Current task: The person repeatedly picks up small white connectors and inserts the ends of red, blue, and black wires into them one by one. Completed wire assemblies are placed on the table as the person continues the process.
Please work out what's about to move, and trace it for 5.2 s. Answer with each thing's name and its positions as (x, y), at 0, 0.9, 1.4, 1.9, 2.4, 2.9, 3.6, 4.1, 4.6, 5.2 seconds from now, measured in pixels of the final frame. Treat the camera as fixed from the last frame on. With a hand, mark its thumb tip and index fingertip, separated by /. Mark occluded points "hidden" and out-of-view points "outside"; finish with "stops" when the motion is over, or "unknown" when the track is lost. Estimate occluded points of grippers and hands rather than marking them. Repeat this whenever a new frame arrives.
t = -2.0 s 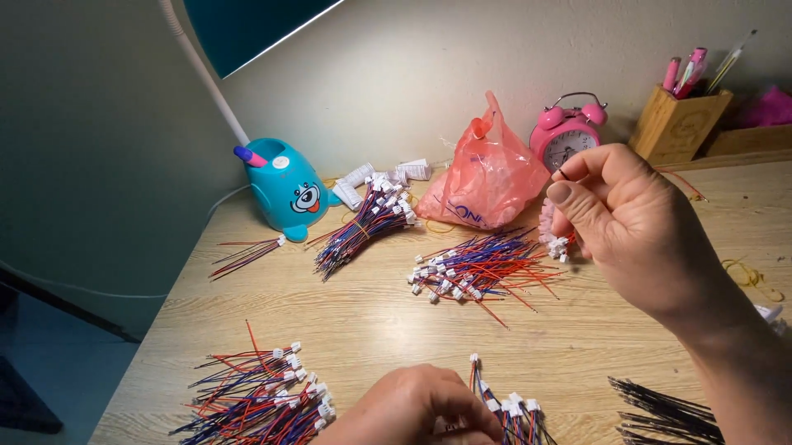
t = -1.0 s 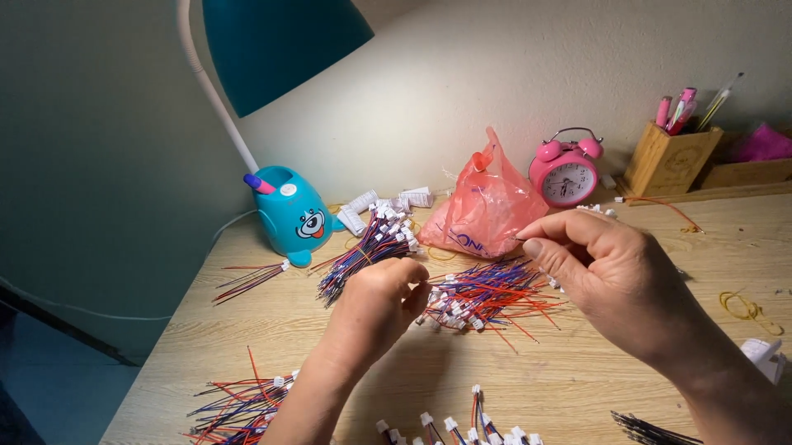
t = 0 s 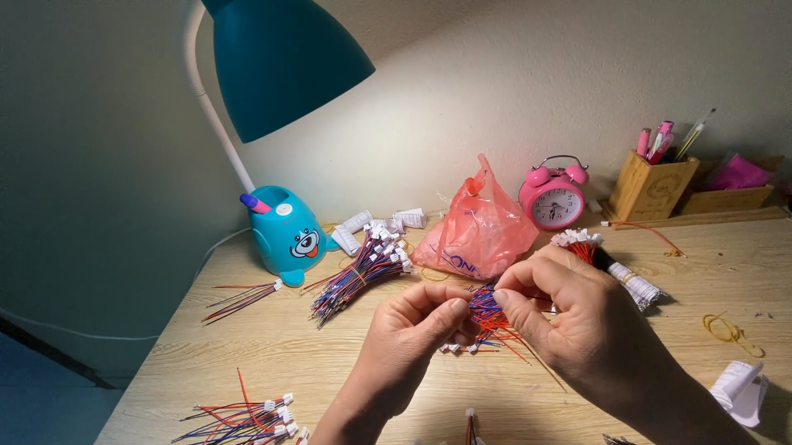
white connector with red and blue wires: (471, 300) (468, 316) (468, 316) (476, 323) (473, 320) (468, 320) (476, 325) (422, 300) outside hidden
black wire: (493, 290) (485, 317) (485, 320) (488, 324) (488, 323) (483, 324) (484, 327) (466, 309) hidden hidden
left hand: (464, 307)/(469, 304) (462, 320)/(457, 310) (461, 321)/(456, 310) (468, 325)/(471, 312) (466, 322)/(470, 313) (460, 320)/(465, 310) (471, 328)/(473, 317) (417, 304)/(423, 294) outside (415, 312)/(421, 314)
right hand: (501, 296)/(503, 304) (495, 317)/(503, 328) (495, 317)/(500, 328) (504, 324)/(505, 333) (501, 324)/(505, 334) (492, 323)/(496, 336) (497, 325)/(502, 337) (513, 303)/(501, 282) (559, 329)/(551, 328) outside

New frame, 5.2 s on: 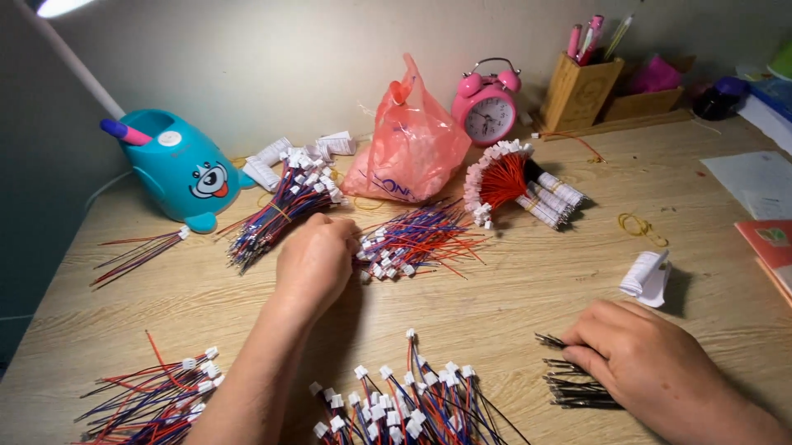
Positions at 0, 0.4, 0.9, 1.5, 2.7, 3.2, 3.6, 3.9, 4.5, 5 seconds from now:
white connector with red and blue wires: (359, 241) (349, 218) (418, 216) (422, 228) (396, 226) (417, 245) (414, 244) (417, 246) (422, 247) (425, 248)
black wire: hidden (600, 286) (429, 215) (425, 224) (453, 212) (450, 228) (432, 246) stops
left hand: (348, 243)/(355, 244) (343, 223)/(342, 226) (415, 224)/(419, 216) (418, 232)/(421, 236) (391, 228)/(397, 220) (411, 247)/(408, 236) (410, 247)/(405, 229) (414, 249)/(410, 231) (418, 252)/(411, 232) (419, 250)/(421, 241)
right hand: (566, 353)/(569, 348) (599, 306)/(595, 300) (430, 223)/(428, 240) (430, 231)/(431, 244) (437, 235)/(443, 245) (445, 237)/(450, 241) (442, 245)/(450, 255) (451, 247)/(458, 253) (452, 246)/(460, 251) (449, 250)/(453, 258)

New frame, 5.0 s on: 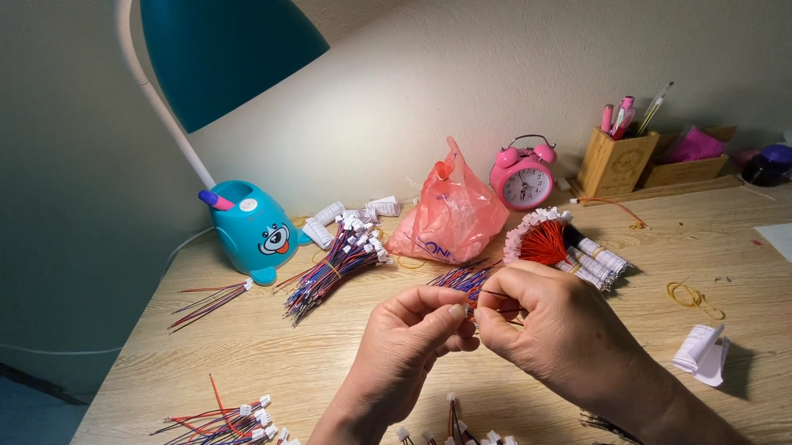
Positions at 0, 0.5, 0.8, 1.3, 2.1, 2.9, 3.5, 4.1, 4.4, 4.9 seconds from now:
white connector with red and blue wires: (468, 310) (469, 308) (472, 305) (470, 443) hidden hidden hidden hidden hidden hidden
black wire: (496, 294) (497, 288) (499, 288) (575, 211) (521, 249) (477, 308) (470, 308) (471, 315) stops
white connector with red and blue wires: hidden hidden hidden hidden (434, 297) (444, 314) (446, 311) (451, 316) stops
left hand: (462, 312)/(463, 303) (460, 310)/(463, 299) (465, 310)/(470, 302) (455, 430)/(465, 419) (435, 305)/(433, 296) (438, 314)/(451, 301) (443, 313)/(445, 297) (446, 319)/(448, 302) (449, 320)/(448, 304) (449, 317)/(455, 304)
right hand: (490, 314)/(494, 321) (486, 310)/(489, 321) (478, 305)/(489, 318) (560, 225)/(531, 228) (522, 269)/(515, 261) (475, 308)/(481, 321) (475, 308)/(482, 324) (476, 317)/(490, 329) (484, 315)/(499, 328) (480, 316)/(489, 329)

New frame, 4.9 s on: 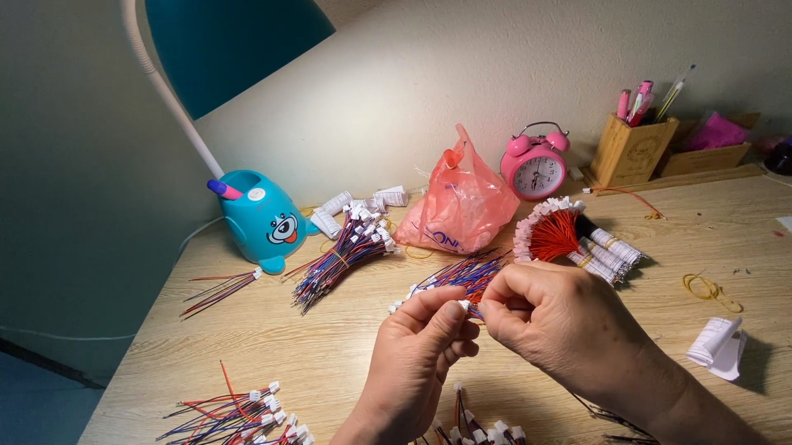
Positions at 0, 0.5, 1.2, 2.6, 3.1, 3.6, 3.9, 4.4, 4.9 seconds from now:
white connector with red and blue wires: hidden hidden hidden (412, 298) (424, 283) (463, 276) (452, 270) (450, 266) (459, 277)
small bunch of black wires: hidden hidden hidden hidden (615, 428) (626, 397) (563, 290) (464, 269) (460, 275)
left hand: (458, 307)/(463, 295) (463, 312)/(467, 300) (453, 305)/(458, 294) (422, 310)/(411, 285) (423, 290)/(421, 280) (461, 288)/(459, 276) (450, 279)/(455, 270) (446, 270)/(453, 271) (457, 279)/(455, 282)
right hand: (490, 307)/(498, 320) (482, 306)/(492, 326) (482, 310)/(487, 325) (623, 400)/(626, 394) (623, 431)/(639, 432) (636, 402)/(660, 408) (581, 301)/(580, 314) (469, 271)/(472, 288) (465, 278)/(470, 295)

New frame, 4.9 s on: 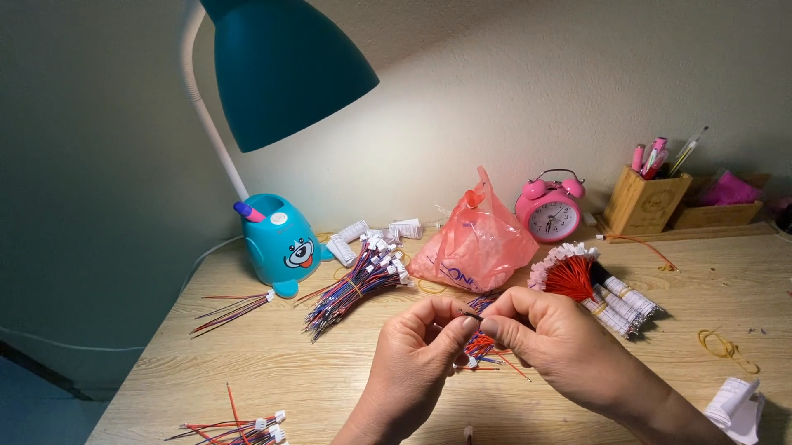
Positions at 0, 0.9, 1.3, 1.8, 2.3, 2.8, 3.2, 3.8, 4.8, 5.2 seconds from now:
white connector with red and blue wires: (476, 319) (453, 308) (470, 327) (475, 334) (486, 341) (480, 330) (483, 332) (467, 326) (477, 334) (482, 337)
small bunch of black wires: (476, 316) (514, 294) (512, 319) (515, 322) (515, 324) (515, 319) (515, 318) (533, 309) (514, 321) (506, 328)
left hand: (474, 321)/(472, 323) (450, 310)/(460, 296) (473, 327)/(473, 311) (476, 335)/(476, 314) (485, 344)/(484, 318) (476, 333)/(481, 318) (480, 337)/(487, 329) (462, 328)/(471, 321) (471, 336)/(480, 330) (477, 340)/(485, 335)
right hand: (482, 320)/(485, 337) (494, 307)/(492, 313) (498, 327)/(501, 336) (504, 333)/(513, 342) (514, 343)/(514, 345) (514, 336)/(515, 344) (510, 332)/(514, 341) (518, 325)/(535, 348) (509, 336)/(516, 341) (498, 339)/(505, 341)

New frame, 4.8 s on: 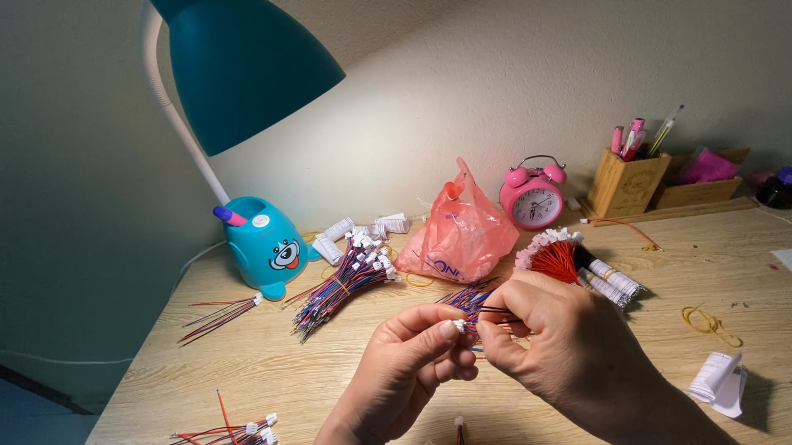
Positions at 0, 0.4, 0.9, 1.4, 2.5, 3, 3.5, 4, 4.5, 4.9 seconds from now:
small bunch of black wires: (495, 310) (488, 317) (496, 308) (579, 216) (478, 305) (476, 320) (494, 304) (503, 311) (524, 290) (514, 310)
white connector with red and blue wires: hidden hidden hidden hidden (454, 295) (457, 309) (465, 316) (458, 320) (466, 327) (470, 329)
left hand: (455, 327)/(464, 321) (460, 331)/(468, 325) (455, 329)/(463, 322) outside (445, 303)/(460, 289) (453, 308)/(457, 324) (456, 314)/(460, 322) (456, 322)/(465, 306) (462, 327)/(470, 328) (465, 331)/(474, 331)
right hand: (491, 325)/(498, 330) (481, 329)/(487, 331) (485, 319)/(485, 334) (581, 236)/(580, 257) (486, 312)/(484, 329) (472, 339)/(468, 326) (481, 321)/(481, 322) (496, 324)/(504, 330) (515, 314)/(519, 313) (497, 326)/(509, 342)

